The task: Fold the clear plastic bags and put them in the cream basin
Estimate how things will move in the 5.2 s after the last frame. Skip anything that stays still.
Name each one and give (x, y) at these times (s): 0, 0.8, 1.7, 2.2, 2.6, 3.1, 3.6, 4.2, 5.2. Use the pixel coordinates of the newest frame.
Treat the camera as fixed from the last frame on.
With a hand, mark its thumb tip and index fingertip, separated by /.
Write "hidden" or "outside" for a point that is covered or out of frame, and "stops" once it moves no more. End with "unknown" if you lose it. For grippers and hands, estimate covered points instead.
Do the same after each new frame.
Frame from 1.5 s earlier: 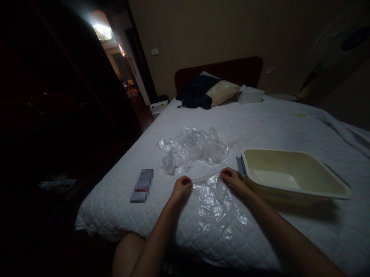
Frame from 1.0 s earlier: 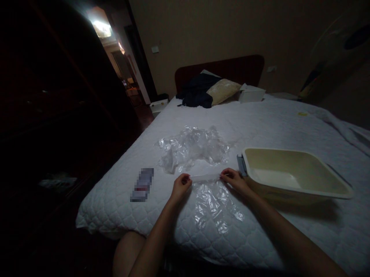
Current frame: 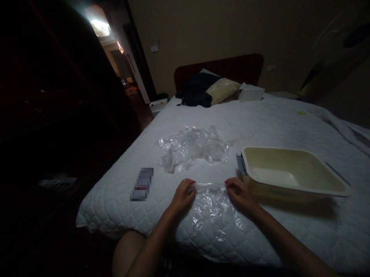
clear plastic bag: (214, 209) (213, 208) (211, 215) (213, 217) (209, 219) (209, 217) (209, 215) (210, 215) (212, 214)
left hand: (193, 192)/(196, 184) (192, 187)/(197, 184) (190, 202)/(198, 197) (197, 212)/(204, 200) (198, 214)/(203, 197) unknown
right hand: (229, 189)/(228, 188) (226, 183)/(223, 180) (229, 200)/(224, 202) (229, 202)/(223, 203) (200, 215)/(198, 194) (217, 216)/(212, 195) (222, 215)/(217, 195) (228, 214)/(223, 194) (231, 193)/(228, 185)

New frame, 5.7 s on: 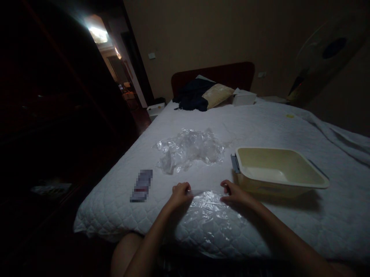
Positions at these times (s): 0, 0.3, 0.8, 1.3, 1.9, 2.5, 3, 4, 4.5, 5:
clear plastic bag: (209, 212) (207, 206) (205, 197) (204, 197) (204, 195) (203, 195) (202, 195) stops
left hand: (190, 195)/(190, 192) (193, 193)/(191, 185) (190, 188)/(189, 184) (189, 183)/(187, 180) (190, 183)/(189, 183) (188, 184)/(187, 181) (188, 187)/(187, 184) (187, 187)/(185, 180) (185, 186)/(186, 183) (182, 186)/(185, 183)
right hand: (223, 198)/(221, 191) (218, 190)/(220, 191) (215, 187)/(215, 182) (215, 187)/(213, 180) (215, 184)/(215, 179) (214, 185)/(214, 183) (213, 186)/(214, 184) (217, 189)/(215, 183) (220, 188)/(216, 188) (219, 190)/(215, 189)

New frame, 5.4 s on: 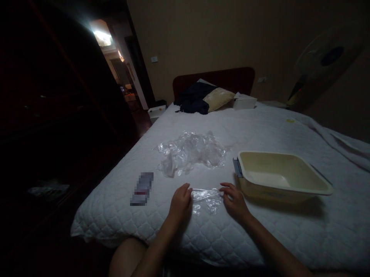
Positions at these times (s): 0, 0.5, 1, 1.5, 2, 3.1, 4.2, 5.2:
clear plastic bag: (206, 201) (199, 198) (204, 202) stops
left hand: (189, 197)/(193, 189) (198, 208)/(199, 193) (194, 210)/(196, 194) (185, 197)/(184, 187) (186, 201)/(185, 191) (187, 204)/(192, 201) (199, 222)/(204, 208) (189, 208)/(191, 199)
right hand: (226, 194)/(219, 191) (201, 208)/(198, 191) (214, 205)/(212, 189) (222, 190)/(216, 182) (216, 196)/(214, 191) (226, 200)/(222, 201) (211, 225)/(204, 205) (221, 212)/(215, 197)

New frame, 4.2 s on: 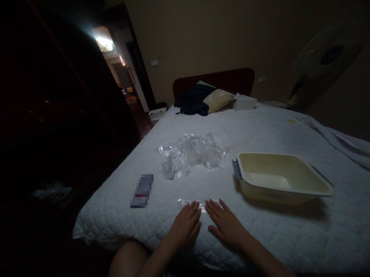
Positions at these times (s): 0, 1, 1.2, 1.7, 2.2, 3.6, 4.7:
clear plastic bag: (202, 205) (203, 206) (209, 204) (211, 205) (209, 208) (216, 206) (216, 209)
left hand: (198, 224)/(203, 210) (188, 210)/(190, 201) (199, 204)/(199, 199) (200, 207)/(203, 206) (203, 207)/(205, 207) (217, 206)/(214, 202) (214, 205)/(211, 195)
right hand: (210, 227)/(203, 207) (220, 214)/(214, 199) (221, 211)/(215, 197) (223, 203)/(219, 193) (218, 209)/(211, 201) (218, 208)/(216, 199) (221, 203)/(219, 198)

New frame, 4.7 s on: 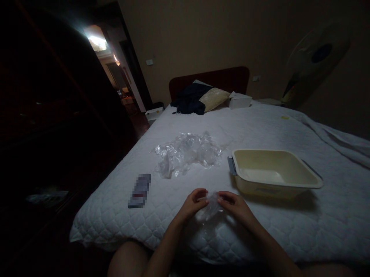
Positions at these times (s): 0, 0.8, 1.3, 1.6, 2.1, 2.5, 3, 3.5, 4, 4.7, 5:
clear plastic bag: (212, 205) (213, 209) (214, 205) (214, 207) (214, 201) (220, 202) (251, 174) (253, 155) (249, 163) (245, 175) (249, 176)
left hand: (210, 202)/(207, 192) (215, 208)/(211, 204) (207, 195)/(209, 195) (203, 194)/(208, 193) (212, 203)/(207, 195) (216, 203)/(212, 199) (225, 182)/(222, 186) (213, 182)/(214, 186) stops
right hand: (217, 200)/(216, 195) (218, 200)/(216, 196) (218, 200)/(216, 200) (220, 196)/(218, 198) (221, 196)/(219, 195) (226, 195)/(224, 197) (262, 171)/(258, 170) (262, 156)/(256, 153) (248, 161)/(247, 163) (243, 168)/(238, 167) (245, 166)/(242, 167)

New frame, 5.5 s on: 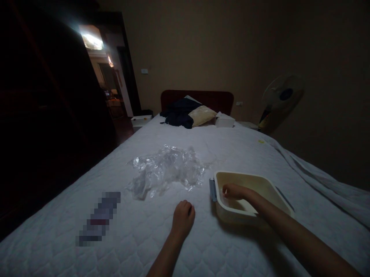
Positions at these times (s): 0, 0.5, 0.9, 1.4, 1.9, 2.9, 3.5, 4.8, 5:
clear plastic bag: hidden hidden hidden (165, 185) (164, 188) (186, 231) (183, 243) (180, 241) (181, 240)
left hand: (191, 207)/(193, 212) (191, 208)/(193, 213) (159, 207)/(160, 208) (152, 208)/(154, 209) (152, 208)/(154, 209) (154, 213)/(175, 212) (182, 229)/(180, 222) (169, 244)/(172, 232) (169, 246)/(171, 236)
right hand: (227, 196)/(224, 195) (217, 177)/(217, 180) (186, 189)/(186, 190) (164, 194)/(166, 185) (169, 189)/(169, 191) (185, 197)/(185, 200) (190, 216)/(189, 217) (198, 224)/(197, 226) (198, 224)/(198, 227)

